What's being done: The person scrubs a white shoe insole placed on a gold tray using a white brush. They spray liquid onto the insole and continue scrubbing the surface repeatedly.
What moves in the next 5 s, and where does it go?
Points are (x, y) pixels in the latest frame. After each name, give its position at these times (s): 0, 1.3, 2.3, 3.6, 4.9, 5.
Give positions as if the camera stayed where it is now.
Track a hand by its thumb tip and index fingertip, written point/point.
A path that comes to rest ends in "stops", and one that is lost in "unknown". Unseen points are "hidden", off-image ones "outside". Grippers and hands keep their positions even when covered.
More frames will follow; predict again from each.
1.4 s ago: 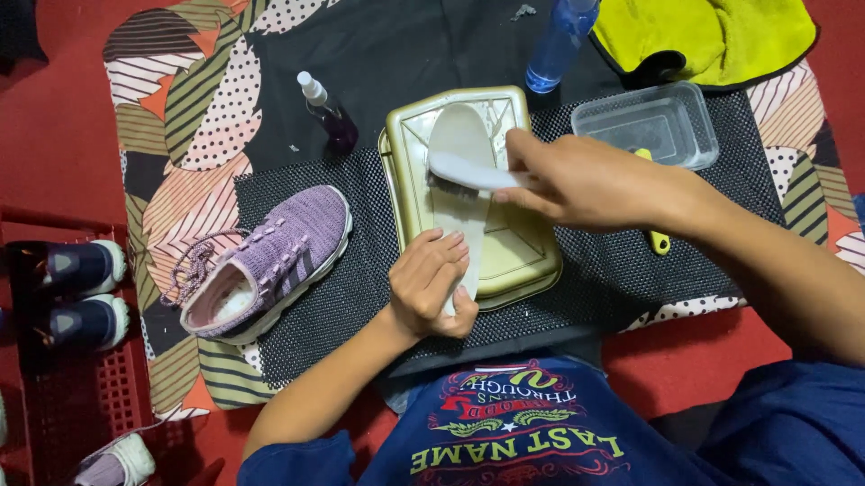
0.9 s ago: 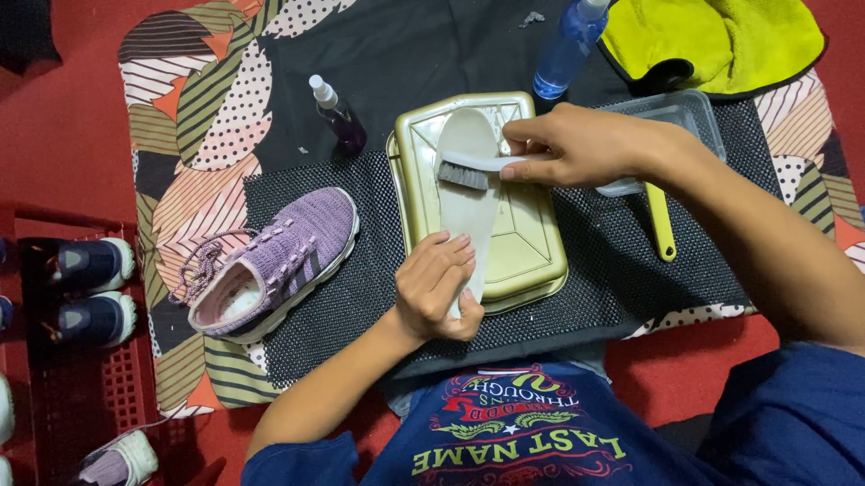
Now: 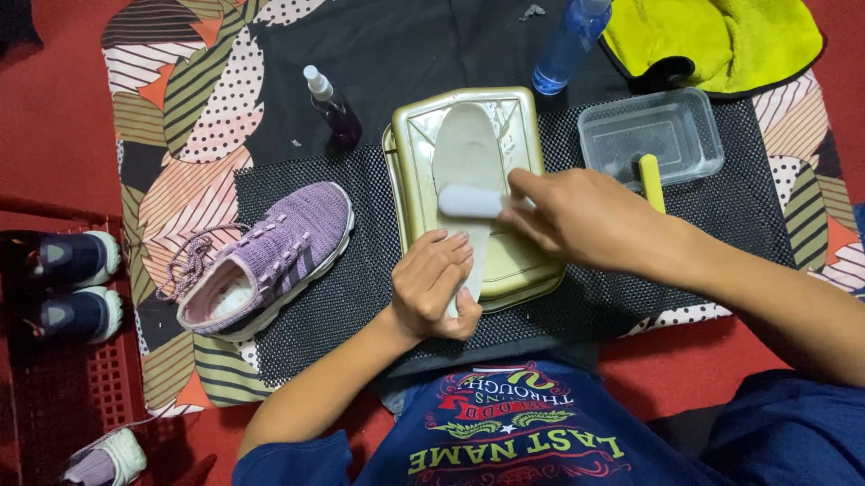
white scrub brush: (520, 208) (517, 149) (517, 198) (524, 110) (526, 158) (523, 174)
left hand: (467, 290)/(471, 268) (469, 291)/(472, 268) (469, 293)/(471, 270) (464, 294)/(472, 268) (486, 284)/(480, 269) (489, 284)/(481, 265)
right hand: (514, 222)/(518, 207) (500, 155)/(524, 137) (501, 209)/(521, 191) (503, 115)/(533, 99) (512, 162)/(534, 149) (511, 184)/(533, 166)

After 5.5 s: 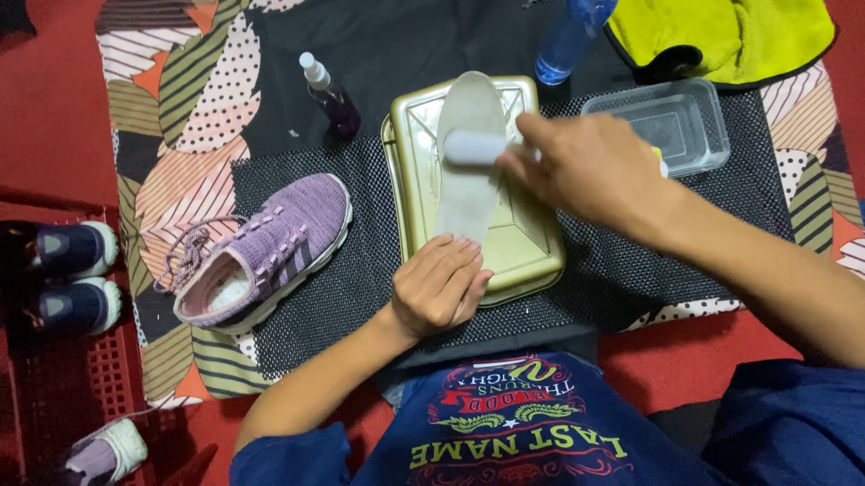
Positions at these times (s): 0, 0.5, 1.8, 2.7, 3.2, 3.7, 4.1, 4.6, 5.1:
white scrub brush: (527, 153) (518, 183) (514, 162) (546, 120) (521, 107) (510, 132) (507, 153) (518, 131) (542, 102)
right hand: (510, 161)/(530, 146) (496, 202)/(500, 178) (492, 170)/(512, 156) (490, 144)/(516, 115) (476, 131)/(506, 107) (466, 170)/(500, 138) (462, 189)/(497, 163) (482, 167)/(509, 146) (502, 123)/(530, 100)

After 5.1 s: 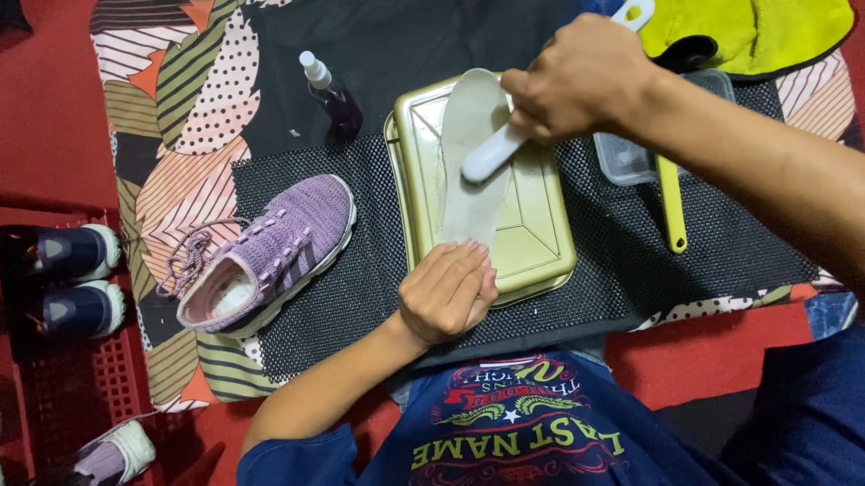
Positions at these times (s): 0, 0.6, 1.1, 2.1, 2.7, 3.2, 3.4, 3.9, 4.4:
white scrub brush: (554, 92) (552, 118) (560, 99) (565, 76) (563, 99) (540, 149) (564, 80) (532, 147) (536, 125)
left hand: (491, 268)/(489, 262) (489, 265)/(488, 263) (490, 266)/(491, 261) (487, 269)/(488, 262) (460, 256)/(469, 245) (456, 251)/(468, 153) (458, 260)/(472, 153) stops
right hand: (512, 115)/(541, 90) (511, 160)/(543, 129) (521, 130)/(549, 96) (525, 101)/(559, 66) (520, 126)/(548, 100) (492, 186)/(527, 153) (526, 113)/(554, 77) (499, 198)/(516, 156) (502, 180)/(511, 131)

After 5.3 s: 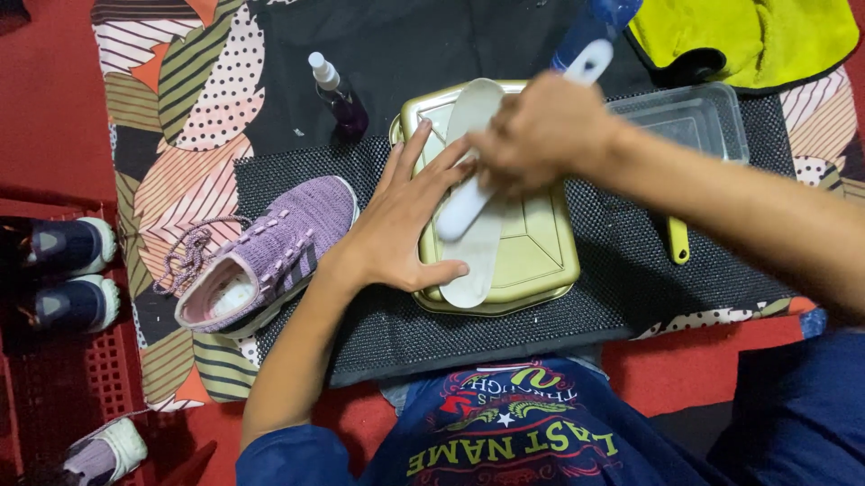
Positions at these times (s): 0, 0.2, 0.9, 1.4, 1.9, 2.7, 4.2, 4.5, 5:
white scrub brush: (524, 140) (543, 107) (546, 139) (554, 138) (544, 154) (564, 119) (556, 99) (547, 120) (544, 137)
left hand: (463, 273)/(471, 169) (464, 271)/(475, 158) (461, 272)/(474, 161) (461, 271)/(474, 163) (459, 272)/(472, 163) (460, 268)/(473, 160) (467, 278)/(475, 155) (467, 275)/(473, 155) (442, 229)/(474, 156)
right hand: (479, 183)/(495, 137) (494, 151)/(518, 116) (503, 173)/(531, 142) (508, 187)/(538, 142) (506, 205)/(528, 166) (515, 164)/(543, 126) (513, 129)/(536, 94) (503, 149)/(531, 115) (496, 175)/(538, 148)

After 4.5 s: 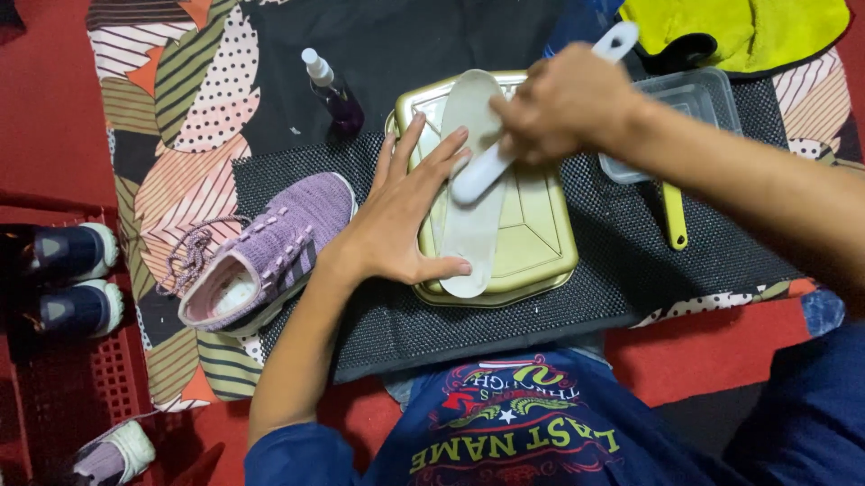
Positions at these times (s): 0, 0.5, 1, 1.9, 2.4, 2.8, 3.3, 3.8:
white scrub brush: (543, 115) (541, 133) (513, 198) (540, 140) (506, 207) (518, 204) (611, 154) (624, 146)
left hand: (468, 272)/(470, 152) (441, 226)/(471, 153) (446, 201)/(465, 152) (457, 208)/(468, 153) stops
right hand: (500, 146)/(527, 110) (494, 171)/(535, 143) (471, 244)/(497, 203) (498, 179)/(519, 146) (461, 250)/(482, 210) (476, 226)/(499, 202) (577, 194)/(599, 170) (596, 156)/(595, 160)

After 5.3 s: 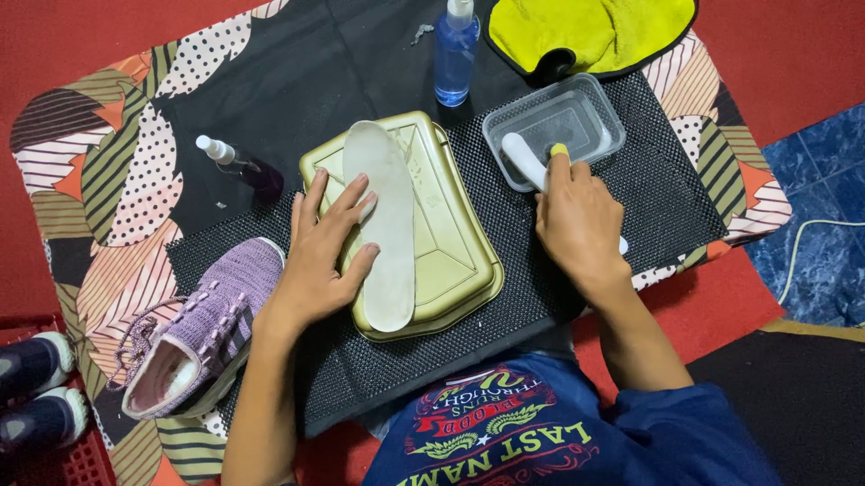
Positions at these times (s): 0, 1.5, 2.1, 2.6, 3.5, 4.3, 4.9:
white scrub brush: (561, 192) (449, 199) (435, 137) (432, 208) (435, 155) (449, 144) (439, 178)
white shoe insole: (385, 225) (386, 203) stops
left hand: (376, 250)/(375, 197) (375, 224)/(379, 183) stops
right hand: (541, 200)/(555, 172) (419, 241)/(437, 200) (407, 169)/(422, 143) (408, 256)/(416, 216) (408, 191)/(423, 158) (421, 172)/(440, 149) (414, 206)/(424, 181)

